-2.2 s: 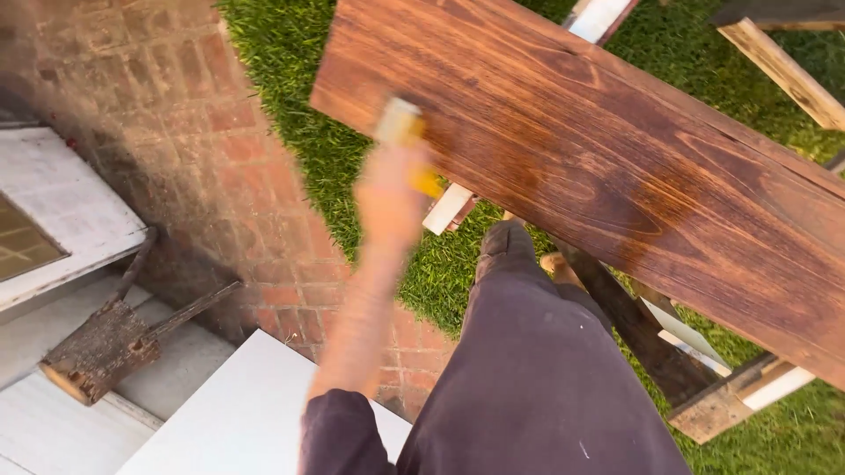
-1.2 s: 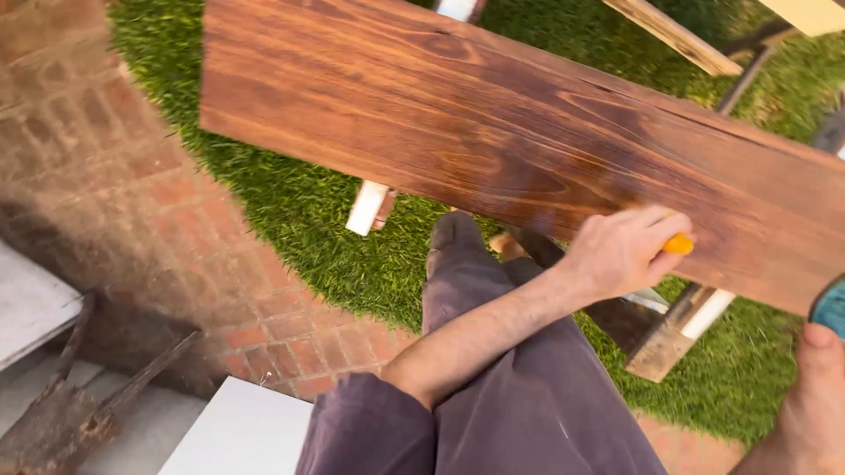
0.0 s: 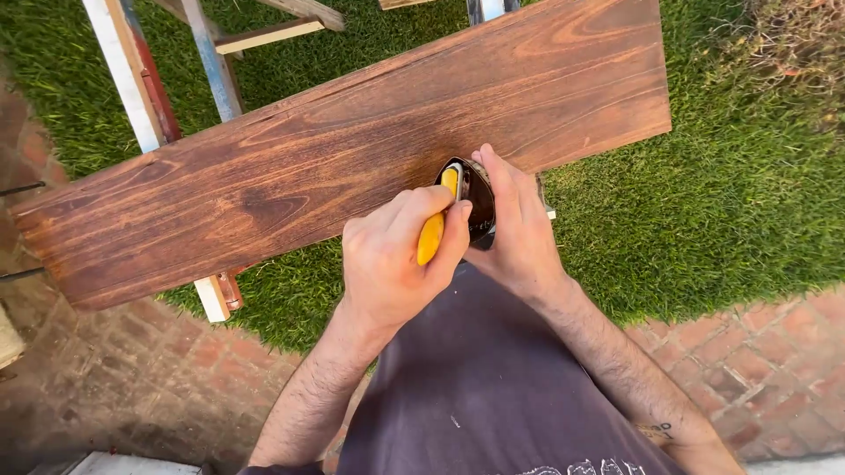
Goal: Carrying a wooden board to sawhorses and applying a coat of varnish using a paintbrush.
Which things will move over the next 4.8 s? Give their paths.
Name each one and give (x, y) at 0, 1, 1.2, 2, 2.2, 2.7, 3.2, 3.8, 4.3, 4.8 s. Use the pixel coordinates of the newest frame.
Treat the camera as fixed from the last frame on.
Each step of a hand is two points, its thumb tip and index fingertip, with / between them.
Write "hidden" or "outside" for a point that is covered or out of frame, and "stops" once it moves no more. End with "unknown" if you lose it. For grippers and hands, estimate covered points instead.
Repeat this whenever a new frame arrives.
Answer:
yellow-handled paintbrush: (446, 191) (446, 159) (436, 133) (390, 98) (500, 65) (285, 134) (396, 120) (106, 193) (223, 173) (106, 204)
teal varnish can: (469, 201) (544, 132) (575, 134) (629, 173) (634, 175) (582, 172) (555, 182) (416, 181) (339, 200) (302, 214)
left hand: (458, 202)/(452, 207) (371, 139)/(413, 150) (366, 120)/(409, 130) (389, 86)/(391, 87) (496, 52)/(493, 56) (277, 123)/(278, 124) (411, 126)/(412, 119) (98, 180)/(106, 181) (212, 161)/(230, 156) unknown
right hand: (455, 225)/(485, 148) (509, 168)/(591, 77) (538, 164)/(623, 84) (591, 197)/(687, 131) (593, 197)/(688, 131) (551, 195)/(625, 127) (526, 202)/(595, 137) (404, 202)/(429, 135) (337, 217)/(334, 157) (302, 231)/(295, 168)

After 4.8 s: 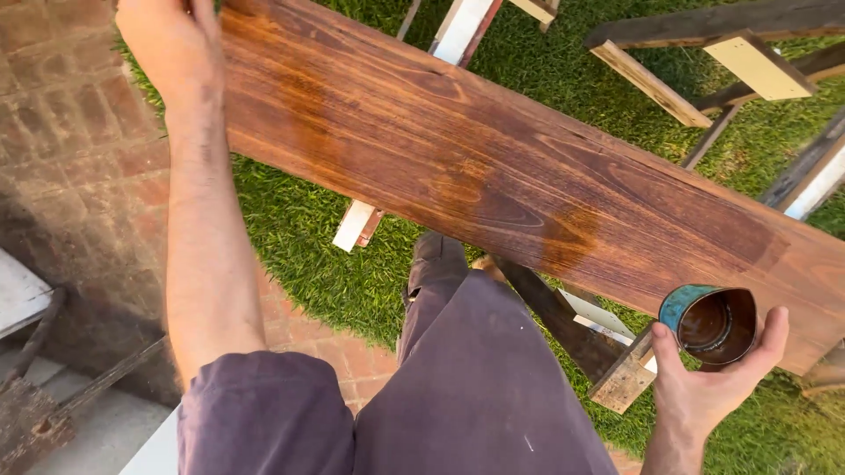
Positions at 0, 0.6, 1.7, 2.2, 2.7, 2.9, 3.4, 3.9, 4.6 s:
yellow-handled paintbrush: (479, 126) (293, 26) hidden (613, 153) (515, 115) (654, 175) (820, 247) outside (538, 107)
teal varnish can: (710, 325) (699, 303) (726, 320) (753, 355) (840, 420) outside outside outside outside
right hand: (661, 317)/(786, 310) (651, 299)/(771, 287) (674, 307)/(796, 307) (702, 345)/(835, 358) (789, 408)/outside (832, 420)/outside outside outside outside

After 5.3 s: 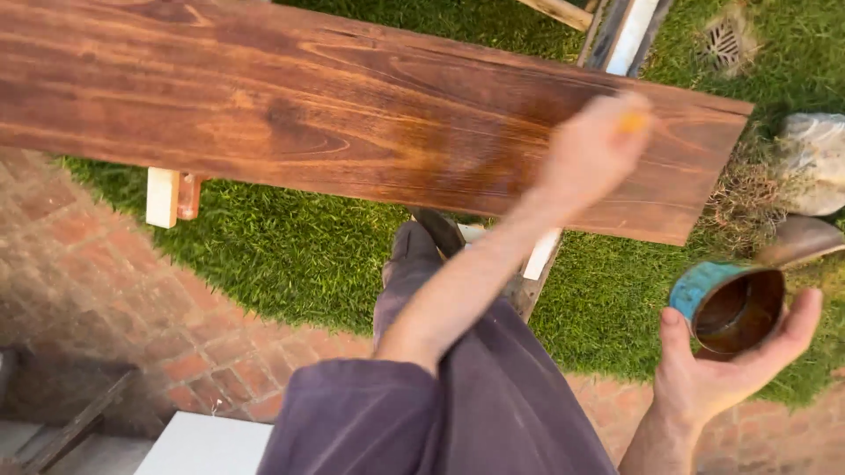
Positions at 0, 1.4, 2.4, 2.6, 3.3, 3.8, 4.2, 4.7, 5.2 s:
yellow-handled paintbrush: (626, 124) (509, 210) (835, 427) outside outside outside outside outside (788, 204)
teal varnish can: (729, 307) outside (775, 335) (794, 321) outside outside outside outside outside
left hand: (643, 121)/(645, 127) (508, 220)/(520, 203) (829, 437)/(831, 435) outside outside outside outside outside (779, 197)/(770, 202)
right hand: (671, 312)/(810, 299) (796, 355)/outside (723, 353)/outside (748, 341)/outside (835, 339)/outside outside outside outside outside

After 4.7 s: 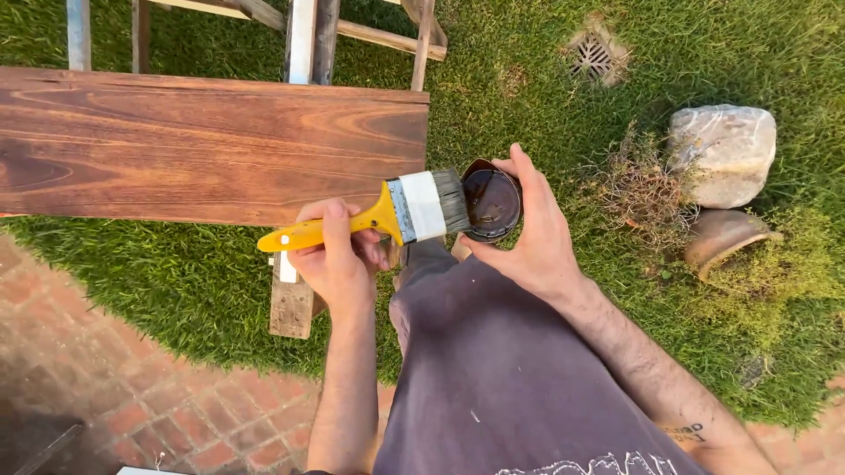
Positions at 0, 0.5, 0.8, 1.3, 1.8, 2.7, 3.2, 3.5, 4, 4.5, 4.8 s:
yellow-handled paintbrush: (379, 215) (330, 170) (376, 150) (391, 191) (412, 252) (415, 163) (423, 81) (410, 90) (415, 174) (417, 245) (411, 268)
teal varnish can: (488, 202) (505, 197) (547, 204) (576, 205) (636, 217) (653, 208) (649, 214) (646, 207) (626, 200) (614, 207) (615, 208)
left hand: (333, 203)/(351, 213) (296, 163)/(308, 170) (363, 154)/(366, 162) (382, 198)/(386, 206) (404, 262)/(409, 275) (412, 137)/(410, 153) (422, 44)/(415, 69) (398, 77)/(397, 98) (411, 177)/(410, 197) (417, 250)/(415, 267) (405, 267)/(405, 281)
right hand: (464, 241)/(515, 146) (477, 231)/(537, 143) (513, 236)/(584, 165) (548, 237)/(617, 160) (608, 248)/(671, 173) (617, 233)/(700, 173) (611, 235)/(700, 182) (608, 229)/(695, 175) (592, 225)/(671, 163) (586, 235)/(653, 169) (586, 237)/(649, 169)

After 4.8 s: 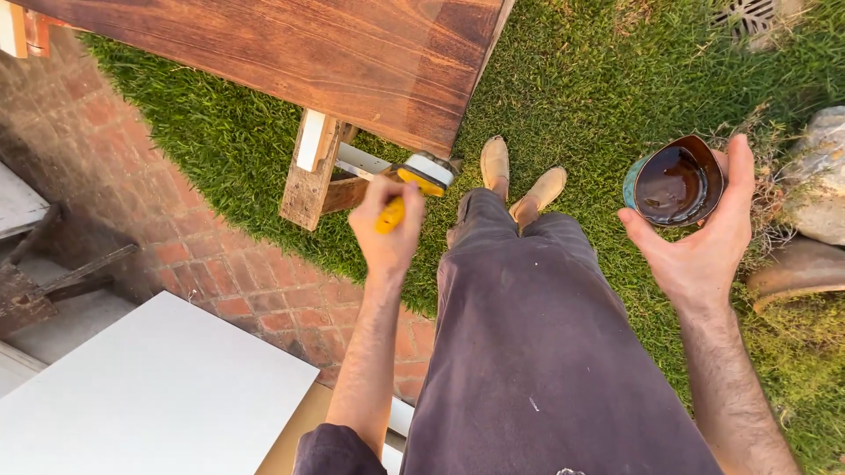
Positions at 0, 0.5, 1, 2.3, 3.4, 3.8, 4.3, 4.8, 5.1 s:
yellow-handled paintbrush: (416, 185) (440, 90) (417, 186) (469, 42) outside outside outside outside outside
teal varnish can: (675, 182) (665, 191) (641, 176) (670, 199) (676, 180) (680, 176) (667, 149) (679, 88) (735, 42)
left hand: (410, 182)/(406, 196) (433, 97)/(434, 111) (418, 193)/(410, 209) (480, 2)/(475, 14) outside outside outside outside outside
right hand: (625, 208)/(742, 144) (617, 216)/(730, 154) (599, 205)/(705, 136) (616, 218)/(744, 171) (620, 197)/(756, 153) (626, 192)/(764, 150) (613, 167)/(748, 118) (625, 121)/(761, 30) (672, 87)/outside

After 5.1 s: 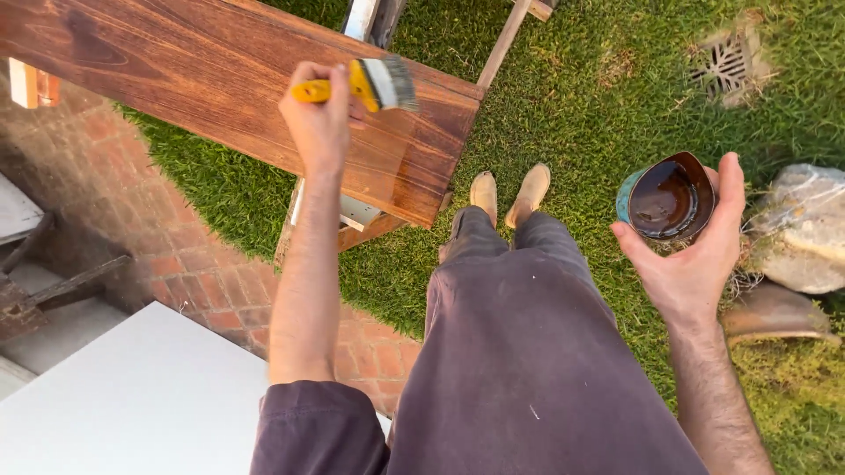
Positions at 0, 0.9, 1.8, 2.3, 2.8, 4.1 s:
yellow-handled paintbrush: (357, 86) (379, 87) (438, 123) (315, 108) (409, 186) (318, 200)
teal varnish can: (667, 198) (668, 154) (598, 167) (578, 176) (562, 181) (564, 259)
left hand: (341, 71)/(342, 82) (374, 68)/(378, 75) (435, 117)/(441, 117) (341, 127)/(340, 120) (408, 190)/(411, 187) (347, 209)/(340, 209)
right hand: (618, 223)/(736, 161) (624, 186)/(734, 109) (559, 193)/(654, 126) (542, 201)/(634, 135) (525, 207)/(610, 141) (534, 277)/(605, 225)

